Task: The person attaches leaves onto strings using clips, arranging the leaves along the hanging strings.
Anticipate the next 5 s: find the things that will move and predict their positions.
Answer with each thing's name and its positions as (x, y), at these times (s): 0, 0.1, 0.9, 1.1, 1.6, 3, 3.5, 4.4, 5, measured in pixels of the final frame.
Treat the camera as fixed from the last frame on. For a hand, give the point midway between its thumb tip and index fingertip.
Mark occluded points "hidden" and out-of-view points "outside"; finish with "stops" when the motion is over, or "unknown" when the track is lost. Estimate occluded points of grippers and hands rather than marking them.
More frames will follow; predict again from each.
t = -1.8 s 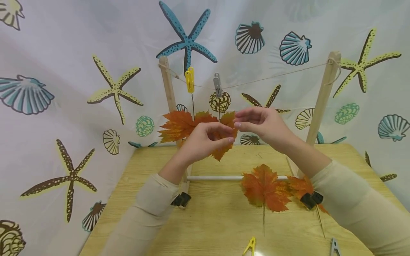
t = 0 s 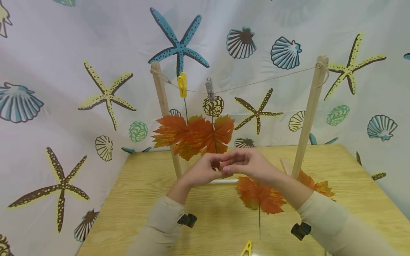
orange maple leaf: (260, 195) (260, 195) (260, 195) (260, 195) (260, 195) (260, 195) (260, 195) (282, 180) (282, 182)
yellow clothespin: (247, 248) (247, 248) (247, 248) (247, 248) (247, 248) (247, 248) (249, 254) (252, 255) hidden
left hand: (219, 164) (220, 167) (224, 182) (226, 184) (227, 188) (246, 204) (249, 209) (244, 210) (244, 213)
right hand: (211, 161) (212, 163) (219, 183) (222, 187) (224, 195) (235, 231) (234, 241) (235, 242) (237, 246)

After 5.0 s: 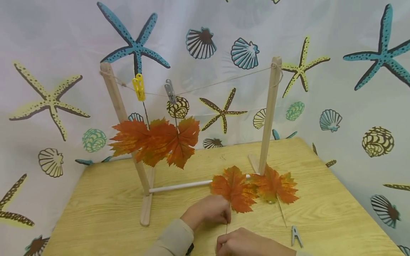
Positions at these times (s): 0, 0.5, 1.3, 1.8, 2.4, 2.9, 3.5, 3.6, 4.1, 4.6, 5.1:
orange maple leaf: (233, 189) (228, 187) (218, 186) (206, 187) (187, 214) (195, 229) (197, 216) (198, 214) (201, 206) (201, 189) (202, 179)
yellow clothespin: hidden hidden (222, 253) (225, 245) (226, 226) (225, 213) (225, 194) (225, 191) (224, 180) (223, 170) (220, 157)
left hand: (215, 213) (215, 212) (214, 210) (217, 206) (216, 201) (211, 191) (203, 174) (202, 172) (200, 165) (200, 152) (197, 142)
right hand: (209, 250) (208, 249) (204, 244) (208, 236) (212, 221) (211, 206) (209, 185) (209, 184) (210, 172) (208, 162) (204, 152)

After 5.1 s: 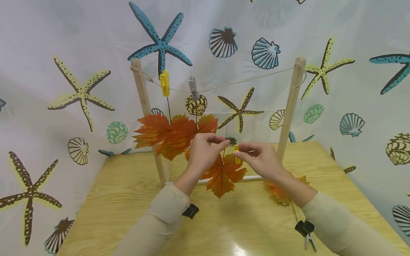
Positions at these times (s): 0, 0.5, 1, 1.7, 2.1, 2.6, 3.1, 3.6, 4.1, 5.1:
orange maple leaf: (224, 174) (221, 163) (222, 157) (225, 143) (225, 141) (224, 138) (225, 136) (225, 139) (220, 133) (228, 134)
yellow clothespin: (237, 154) (237, 145) (234, 132) (232, 110) (231, 95) (226, 80) (223, 74) (222, 80) (221, 86) (221, 88)
left hand: (215, 139) (213, 130) (212, 122) (215, 112) (213, 106) (212, 103) (213, 102) (212, 102) (209, 101) (213, 112)
right hand: (222, 149) (222, 139) (218, 128) (218, 107) (217, 94) (212, 79) (210, 73) (208, 80) (206, 86) (212, 87)

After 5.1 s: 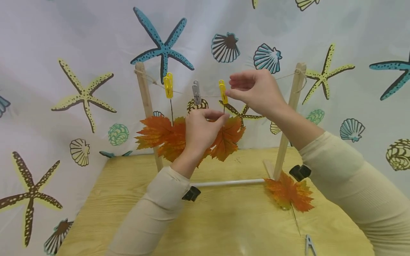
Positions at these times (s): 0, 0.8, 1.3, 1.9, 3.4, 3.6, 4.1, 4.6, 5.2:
left hand: (215, 116) (221, 127) (222, 131) (226, 144) (241, 164) (242, 166) (247, 174) (256, 181) (271, 197)
right hand: (215, 91) (227, 108) (225, 123) (232, 136) (244, 172) (248, 175) (252, 184) (261, 193) (272, 205)

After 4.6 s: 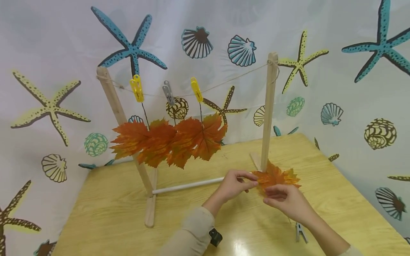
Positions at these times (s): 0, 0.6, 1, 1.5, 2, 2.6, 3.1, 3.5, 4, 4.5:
orange maple leaf: (277, 178) (277, 178) (277, 178) (277, 178) (281, 176) (280, 179) (279, 180) (278, 185) (276, 195) (253, 203)
gray clothespin: (300, 233) (300, 233) (300, 233) (300, 233) (303, 227) (302, 228) (300, 222) (291, 214) (283, 205) (275, 198)
left hand: (242, 176) (259, 190) (266, 193) (271, 195) (275, 196) (272, 198) (265, 197) (258, 199) (247, 180) (237, 170)
right hand: (247, 188) (260, 198) (266, 203) (278, 208) (282, 216) (280, 222) (280, 214) (274, 204) (268, 198) (260, 190)

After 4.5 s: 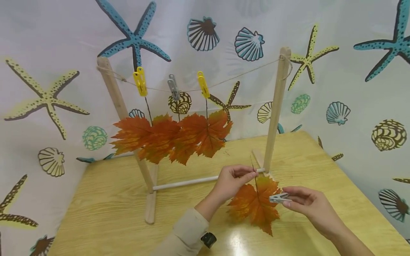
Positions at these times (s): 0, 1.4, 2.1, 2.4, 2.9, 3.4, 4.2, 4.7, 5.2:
orange maple leaf: (258, 203) (244, 175) (239, 154) (240, 140) (238, 130) (238, 127) (238, 128) (238, 132) (238, 132)
gray clothespin: (279, 198) (262, 148) (253, 104) (250, 83) (243, 61) (238, 73) stops
left hand: (241, 168) (235, 146) (227, 121) (224, 110) (224, 101) (224, 99) (223, 103) (215, 111) (204, 127)
right hand: (264, 189) (244, 141) (234, 103) (229, 83) (225, 60) (219, 72) (218, 74) (227, 75) (236, 81)

